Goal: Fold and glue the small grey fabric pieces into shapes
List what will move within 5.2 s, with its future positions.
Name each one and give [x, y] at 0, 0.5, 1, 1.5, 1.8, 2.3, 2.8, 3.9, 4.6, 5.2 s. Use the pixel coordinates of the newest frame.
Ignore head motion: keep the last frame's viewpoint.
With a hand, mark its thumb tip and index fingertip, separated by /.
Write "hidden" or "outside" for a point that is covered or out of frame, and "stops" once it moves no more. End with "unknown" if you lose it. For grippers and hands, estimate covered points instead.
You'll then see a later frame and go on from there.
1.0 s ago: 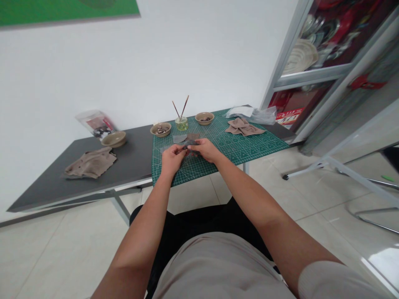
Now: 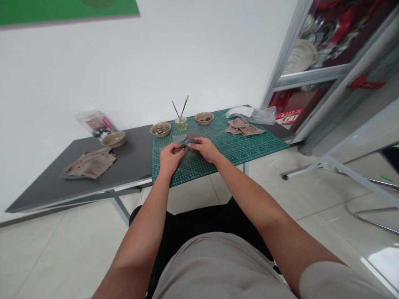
small grey fabric piece: [187, 145] [188, 144] [188, 145] [185, 158] [181, 160] [183, 157] [187, 158] [184, 159] [187, 158] [187, 158]
small dark reddish-brown tool: [179, 148] [177, 147] [175, 147] [172, 146] [172, 152] [179, 156] hidden hidden hidden hidden
left hand: [185, 150]/[184, 150] [186, 151]/[185, 148] [185, 153]/[185, 152] [176, 145]/[173, 143] [177, 152]/[176, 150] [181, 159]/[182, 157] [184, 161]/[185, 160] [178, 161]/[184, 156] stops
right hand: [188, 145]/[187, 144] [187, 145]/[186, 144] [186, 148]/[186, 150] [187, 158]/[183, 154] [184, 163]/[180, 157] [183, 159]/[181, 157] [187, 160]/[188, 161] [188, 161]/[186, 162] [192, 158]/[190, 158] [192, 156]/[190, 157]

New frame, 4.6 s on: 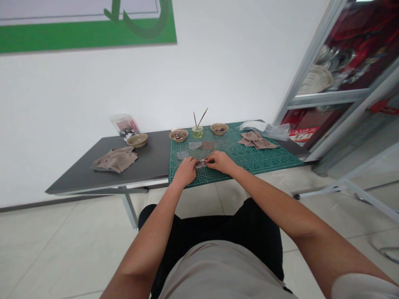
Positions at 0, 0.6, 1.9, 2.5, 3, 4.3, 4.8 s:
small dark reddish-brown tool: hidden hidden hidden hidden hidden [193, 163] [186, 160]
left hand: [194, 165]/[199, 162] [195, 166]/[199, 163] [196, 165]/[200, 162] [196, 165]/[199, 160] [193, 166]/[198, 159] [194, 163]/[198, 163] [190, 161]/[189, 159]
right hand: [206, 164]/[204, 164] [206, 162]/[204, 163] [205, 164]/[203, 164] [205, 164]/[204, 164] [200, 165]/[200, 165] [197, 167]/[196, 159] [200, 164]/[199, 158]

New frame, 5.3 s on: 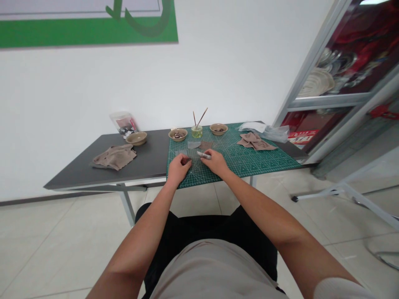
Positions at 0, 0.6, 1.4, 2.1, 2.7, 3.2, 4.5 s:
small dark reddish-brown tool: [185, 160] [192, 154] [191, 156] [191, 156] [193, 156] [192, 157] hidden
left hand: [190, 162]/[189, 161] [197, 156]/[196, 156] [195, 157]/[197, 156] [195, 158]/[197, 157] [195, 158]/[195, 156] [194, 159]/[195, 159] [193, 160]/[195, 162]
right hand: [202, 158]/[203, 157] [198, 148]/[197, 152] [195, 154]/[195, 151] [195, 154]/[195, 153] [197, 153]/[198, 152] [196, 155]/[196, 153] [193, 157]/[194, 157]

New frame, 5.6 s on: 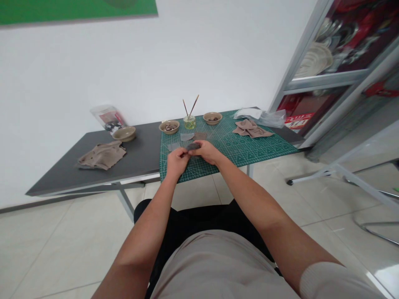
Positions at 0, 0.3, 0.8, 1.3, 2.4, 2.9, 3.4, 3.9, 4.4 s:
left hand: [189, 154]/[189, 157] [190, 154]/[188, 153] [190, 154]/[188, 154] [187, 151]/[188, 149] [187, 151]/[187, 148] [188, 152]/[189, 150] stops
right hand: [189, 154]/[190, 148] [190, 150]/[189, 147] [190, 152]/[189, 147] [190, 145]/[190, 144] [187, 148]/[189, 148] stops

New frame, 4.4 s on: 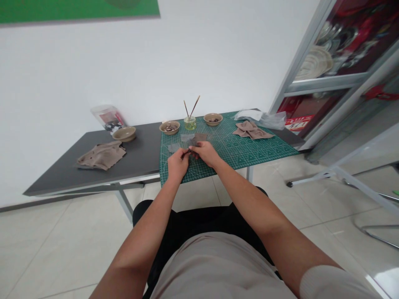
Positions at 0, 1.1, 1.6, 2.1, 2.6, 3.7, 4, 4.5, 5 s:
small grey fabric piece: [192, 145] [191, 146] [193, 144] [192, 146] [191, 145] [191, 147] [192, 143] [191, 157] [190, 154]
small dark reddish-brown tool: [186, 152] [182, 148] [185, 148] [185, 151] [186, 151] [185, 151] [187, 151] [176, 150] [180, 151]
left hand: [188, 153]/[190, 153] [184, 150]/[184, 147] [186, 151]/[188, 150] [186, 153]/[188, 154] [185, 154]/[187, 154] [184, 153]/[185, 153] [186, 154]/[187, 154] [180, 147]/[180, 146] [186, 152]/[185, 146]
right hand: [188, 148]/[190, 150] [191, 143]/[193, 145] [190, 148]/[190, 146] [188, 149]/[189, 150] [188, 149]/[189, 150] [188, 151]/[189, 150] [188, 148]/[190, 150] [196, 157]/[192, 153] [191, 153]/[187, 147]

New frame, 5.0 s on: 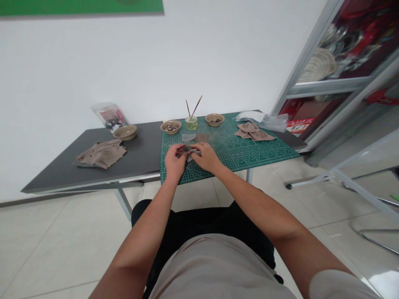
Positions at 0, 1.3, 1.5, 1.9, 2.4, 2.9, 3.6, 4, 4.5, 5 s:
left hand: [187, 152]/[186, 146] [192, 159]/[193, 155] [190, 158]/[192, 156] [191, 157]/[192, 154] [193, 158]/[194, 153] [194, 158]/[194, 153] [193, 158]/[194, 152] [188, 157]/[192, 149] [187, 157]/[190, 153] [188, 157]/[191, 152]
right hand: [192, 153]/[188, 147] [196, 155]/[196, 155] [195, 156]/[194, 156] [194, 155]/[195, 156] [198, 155]/[198, 156] [201, 155]/[200, 156] [200, 153]/[199, 154] [199, 156]/[200, 157] [191, 156]/[192, 157] [191, 156]/[192, 157]

